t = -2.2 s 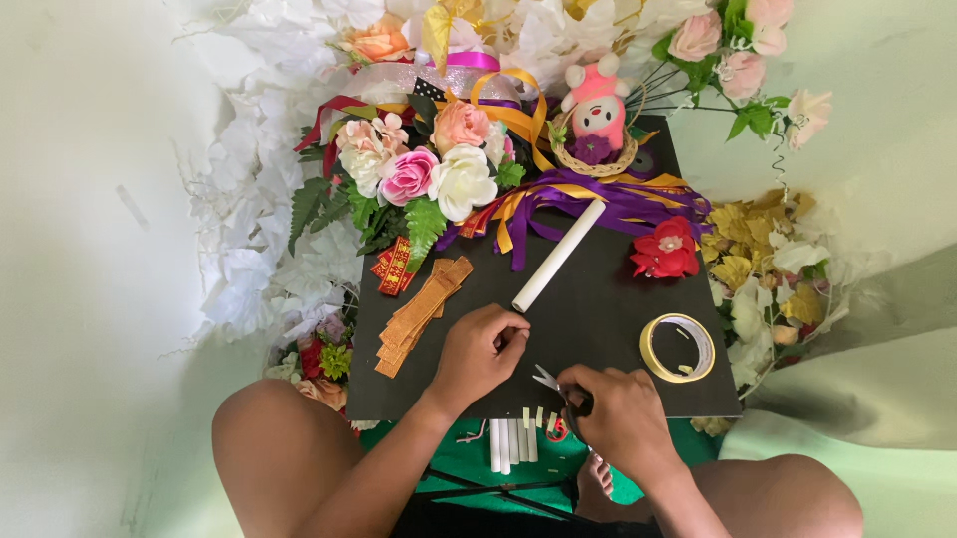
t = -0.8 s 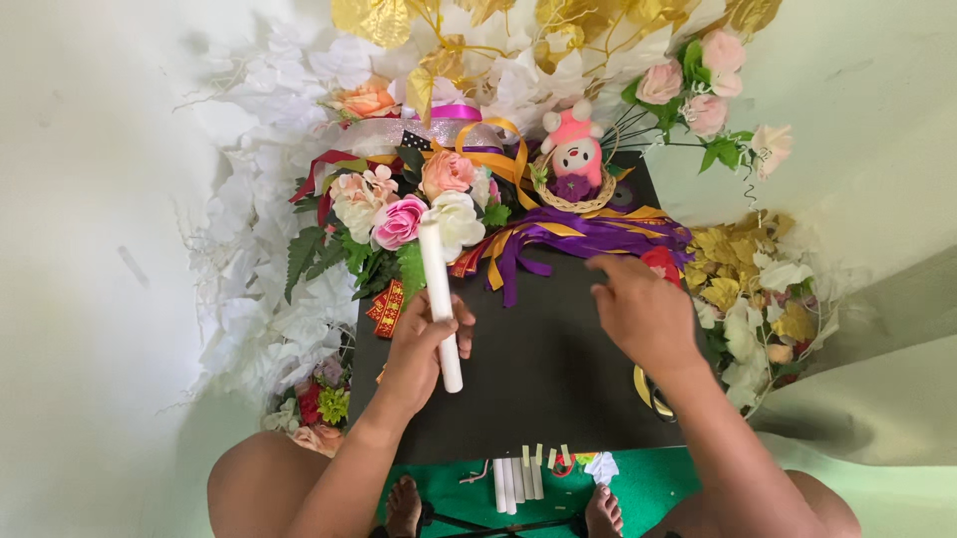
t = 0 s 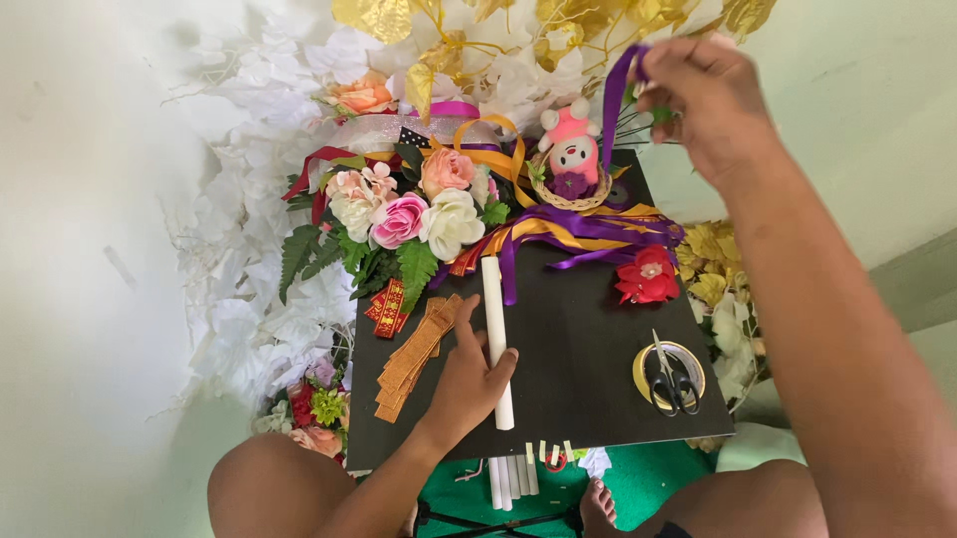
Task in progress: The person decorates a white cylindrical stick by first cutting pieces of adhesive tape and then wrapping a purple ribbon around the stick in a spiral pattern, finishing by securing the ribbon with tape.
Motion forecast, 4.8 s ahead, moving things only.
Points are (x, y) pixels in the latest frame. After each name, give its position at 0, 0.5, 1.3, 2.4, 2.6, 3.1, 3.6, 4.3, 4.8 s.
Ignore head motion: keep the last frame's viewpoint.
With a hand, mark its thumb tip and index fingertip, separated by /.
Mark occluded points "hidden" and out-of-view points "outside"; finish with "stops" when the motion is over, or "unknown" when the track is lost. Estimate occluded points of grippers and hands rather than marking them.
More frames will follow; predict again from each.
white cylindrical stick: (498, 342) (457, 348) (493, 320) (441, 357) stops
purple satin ribbon: (610, 134) (581, 165) (575, 315) (573, 314) (572, 311) (571, 311) (571, 320) (571, 312) (567, 311)
small piece of adhesive tape: (568, 450) (568, 450) (568, 450) (568, 450) (568, 450) (572, 425) (538, 387) (535, 361) (525, 356)
left hand: (513, 352)/(480, 301) (474, 344)/(467, 327) (494, 360)/(493, 326) (525, 363)/(525, 359) (524, 358)/(522, 357) (524, 359)/(514, 359) (536, 380)/(540, 397) (531, 371)/(531, 338) (528, 373)/(527, 339)
right hand: (645, 63)/(644, 65) (710, 158)/(710, 135) (645, 343)/(647, 327) (591, 409)/(575, 401) (586, 462)/(567, 430) (580, 435)/(575, 432) (543, 393)/(539, 385) (546, 358)/(541, 363) (534, 349)/(529, 359)

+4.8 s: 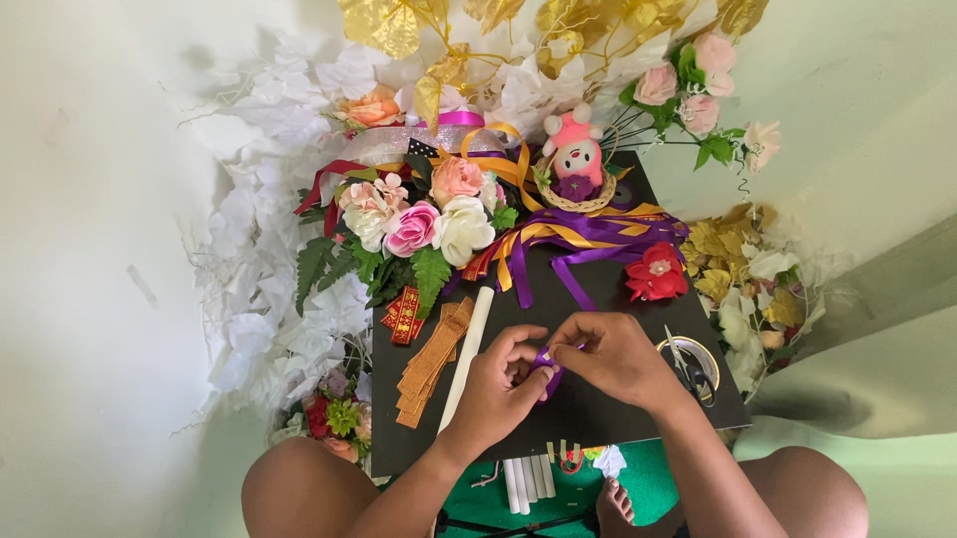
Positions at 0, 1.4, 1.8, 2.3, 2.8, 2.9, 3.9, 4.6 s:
white cylindrical stick: (467, 362) (478, 346) (468, 363) (505, 364) (532, 388) (534, 390) (538, 391) (539, 396)
purple satin ribbon: (586, 309) (575, 304) (558, 333) (571, 348) (573, 303) stops
small piece of adhesive tape: (546, 356) (550, 313) (609, 276) (546, 307) (533, 325) (535, 327) (534, 325) (531, 336)
left hand: (550, 372)/(548, 338) (501, 321)/(500, 277) (489, 327)/(473, 311) (524, 328)/(512, 282) (541, 357)/(535, 299) (538, 348)/(538, 301) (538, 335)/(542, 304) (520, 326)/(536, 315)
right hand: (554, 348)/(550, 358) (545, 343)/(549, 337) (614, 306)/(613, 298) (560, 325)/(559, 324) (542, 334)/(543, 339) (543, 336)/(545, 341) (547, 338)/(548, 344) (543, 347)/(546, 348)

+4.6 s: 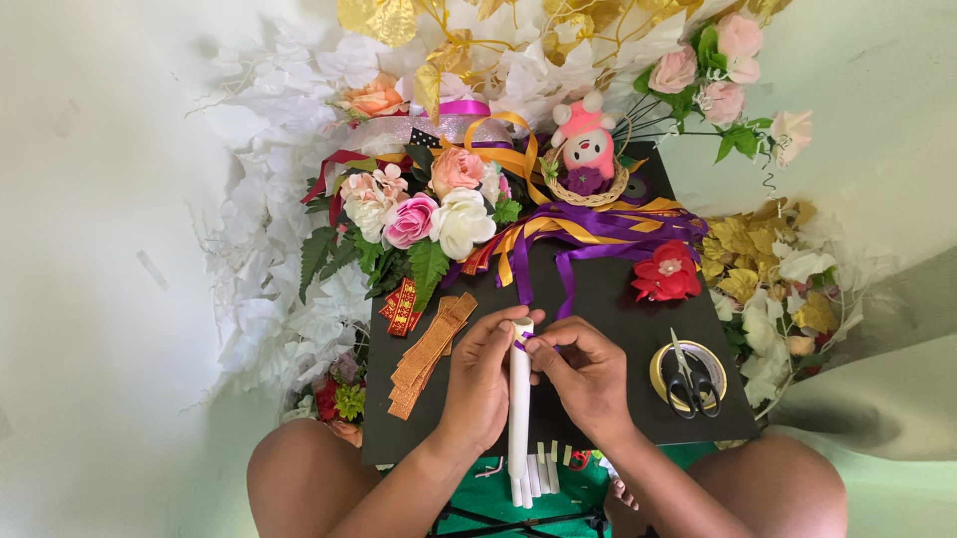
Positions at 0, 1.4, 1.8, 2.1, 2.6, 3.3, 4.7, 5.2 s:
white cylindrical stick: (519, 398) (525, 398) (526, 399) (524, 397) (532, 391) (527, 386) stops
purple satin ribbon: (565, 306) (539, 331) (540, 334) (538, 342) (539, 340) (534, 342) stops
small piece of adhesive tape: (517, 335) hidden hidden hidden hidden hidden (536, 314) (530, 312)
left hand: (509, 324)/(527, 313) (540, 356)/(527, 308) (547, 362)/(539, 311) (541, 363)/(538, 309) (551, 369)/(541, 313) (531, 358)/(530, 317) (532, 357)/(535, 318) (522, 350)/(532, 330)
right hand: (530, 346)/(534, 347) (544, 337)/(544, 344) (546, 337)/(550, 349) (546, 344)/(546, 346) (541, 341)/(555, 351) (544, 347)/(542, 353) (541, 352)/(543, 331) (536, 350)/(544, 357)

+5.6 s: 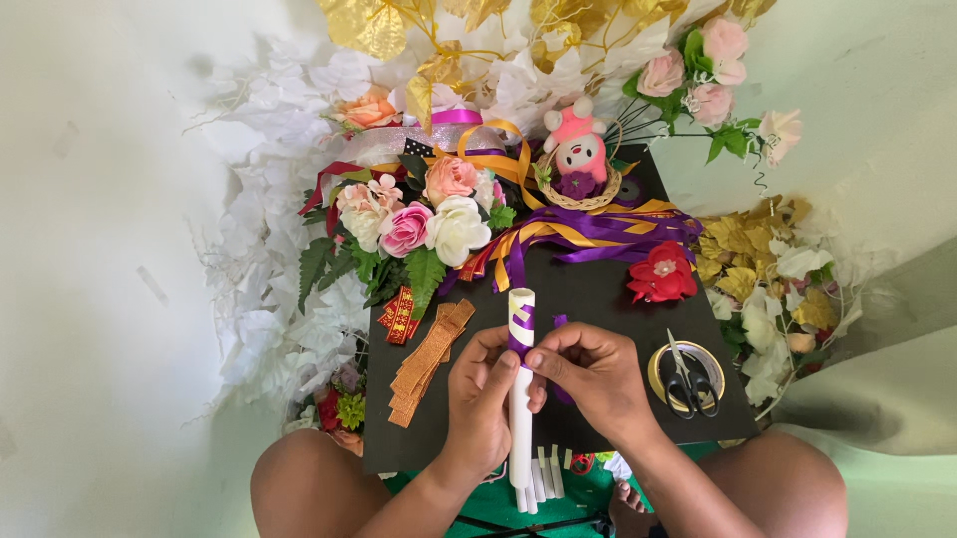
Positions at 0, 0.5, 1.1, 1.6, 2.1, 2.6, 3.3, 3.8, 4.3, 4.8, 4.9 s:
white cylindrical stick: (520, 387) (526, 377) (523, 379) (523, 369) (528, 369) (523, 363) (524, 357) (531, 355) (528, 358) (531, 355) (534, 352)
purple satin ribbon: (520, 342) (529, 335) (524, 336) (525, 331) (530, 327) (526, 326) (526, 327) (533, 328) (529, 327) (533, 323) (538, 322)
small piece of adhesive tape: (520, 317) (528, 307) (516, 303) hidden hidden hidden hidden hidden (542, 283) stops
left hand: (512, 356)/(522, 338) (529, 364)/(527, 324) (537, 374)/(527, 332) (528, 363)/(526, 322) (544, 376)/(528, 322) (529, 365)/(519, 322) (536, 367)/(524, 320) (539, 368)/(530, 326) stops
right hand: (528, 357)/(534, 364) (534, 353)/(544, 350) (530, 357)/(533, 351) (533, 351)/(540, 362) (535, 344)/(543, 359) (540, 345)/(539, 356) (535, 345)/(538, 356) (535, 350)/(545, 361) (531, 355)/(547, 367) (539, 357)/(553, 369) (541, 357)/(556, 368)

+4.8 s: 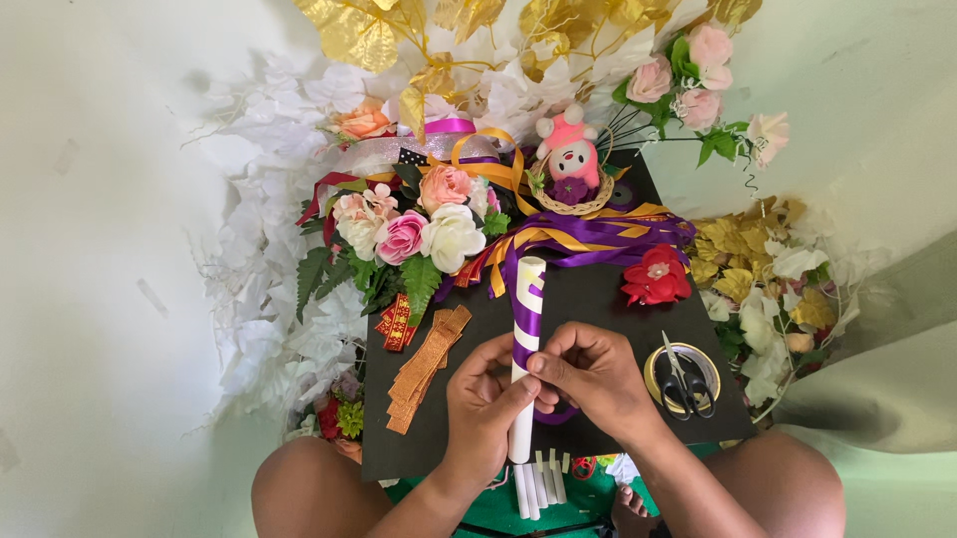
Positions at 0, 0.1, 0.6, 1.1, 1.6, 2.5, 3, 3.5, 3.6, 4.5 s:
white cylindrical stick: (525, 360) (528, 357) (527, 355) (525, 350) (528, 343) (516, 337) (513, 337) (516, 333) stops
purple satin ribbon: (526, 329) (531, 327) (527, 324) (527, 321) (527, 316) (515, 316) stops
small piece of adhesive tape: (535, 287) (539, 286) (528, 278) (521, 271) hidden hidden hidden hidden hidden hidden
left hand: (537, 379)/(527, 337) (535, 379)/(528, 335) (541, 381)/(531, 337) (531, 376)/(522, 335) (540, 378)/(525, 327) (509, 356)/(523, 332) (509, 356)/(519, 338) (541, 381)/(520, 345) (537, 379)/(521, 348) (530, 369)/(528, 334)
right hand: (532, 362)/(547, 373) (534, 363)/(550, 373) (530, 361)/(543, 369) (530, 357)/(543, 367) (528, 350)/(544, 363) (523, 353)/(533, 366) (525, 355)/(528, 364) (525, 355)/(534, 365) (523, 356)/(534, 368) (524, 353)/(541, 368)

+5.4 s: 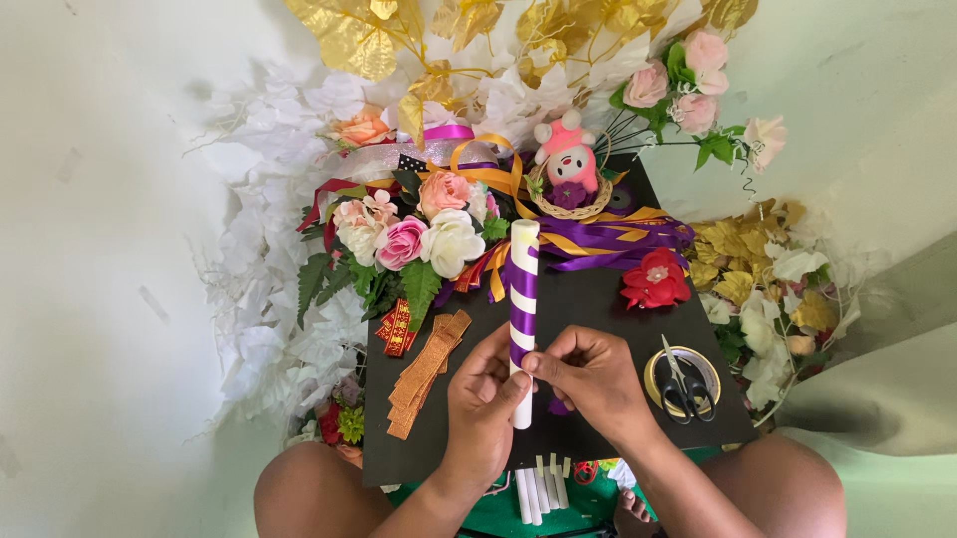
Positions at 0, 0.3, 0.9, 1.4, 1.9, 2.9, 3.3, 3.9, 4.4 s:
white cylindrical stick: (522, 324) (525, 322) (516, 319) (519, 318) (510, 324) (531, 315) (517, 314) (515, 310) (499, 318)
purple satin ribbon: (523, 315) (525, 313) (514, 310) (519, 309) (508, 312) (531, 306) (512, 300) (513, 304) (494, 303)
small piece of adhesive tape: (534, 248) (531, 245) (512, 236) (517, 232) (501, 235) hidden hidden hidden hidden
left hand: (526, 376)/(514, 324) (538, 385)/(522, 329) (521, 376)/(516, 324) (518, 373)/(514, 324) (508, 366)/(510, 337) (539, 385)/(527, 327) (546, 387)/(535, 334) (532, 375)/(525, 328) (510, 358)/(516, 331)
right hand: (527, 357)/(548, 375) (525, 358)/(546, 370) (531, 359)/(530, 368) (529, 359)/(535, 367) (520, 364)/(520, 370) (537, 360)/(545, 370) (529, 360)/(548, 370) (532, 361)/(538, 368) (516, 374)/(542, 383)

